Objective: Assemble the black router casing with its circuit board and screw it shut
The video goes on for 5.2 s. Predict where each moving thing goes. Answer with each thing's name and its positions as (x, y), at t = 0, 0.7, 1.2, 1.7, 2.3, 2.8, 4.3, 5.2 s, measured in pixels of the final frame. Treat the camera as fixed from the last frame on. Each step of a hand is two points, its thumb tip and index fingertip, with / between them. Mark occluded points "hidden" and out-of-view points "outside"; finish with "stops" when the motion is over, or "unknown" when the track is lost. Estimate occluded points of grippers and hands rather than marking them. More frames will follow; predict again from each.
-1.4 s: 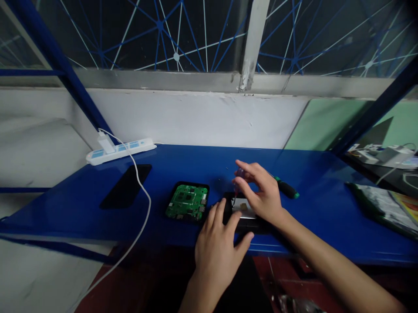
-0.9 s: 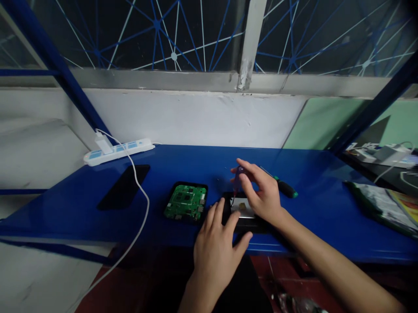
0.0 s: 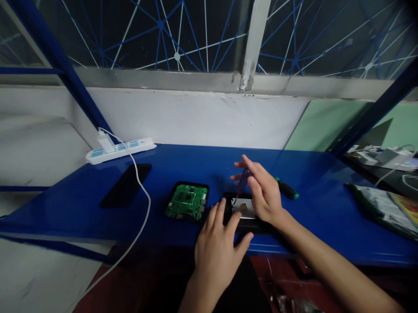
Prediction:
small purple-handled screwdriver: (241, 183) (237, 186) (236, 184) (239, 183) (250, 170) hidden (260, 174) (260, 174)
black router casing with green circuit board: (187, 202) (187, 202) (187, 202) (187, 202) (187, 202) (187, 202) (189, 204) (227, 212)
left hand: (245, 232)/(240, 213) (244, 233)/(240, 214) (243, 231)/(240, 214) (243, 231)/(240, 214) (244, 233)/(240, 214) (244, 235)/(240, 213) (198, 220)/(193, 208) (230, 229)/(228, 210)
right hand: (249, 179)/(242, 158) (242, 181)/(236, 164) (233, 181)/(228, 167) (233, 187)/(231, 166) (247, 164)/(252, 148) (253, 165)/(253, 161) (268, 160)/(268, 158) (261, 161)/(260, 157)

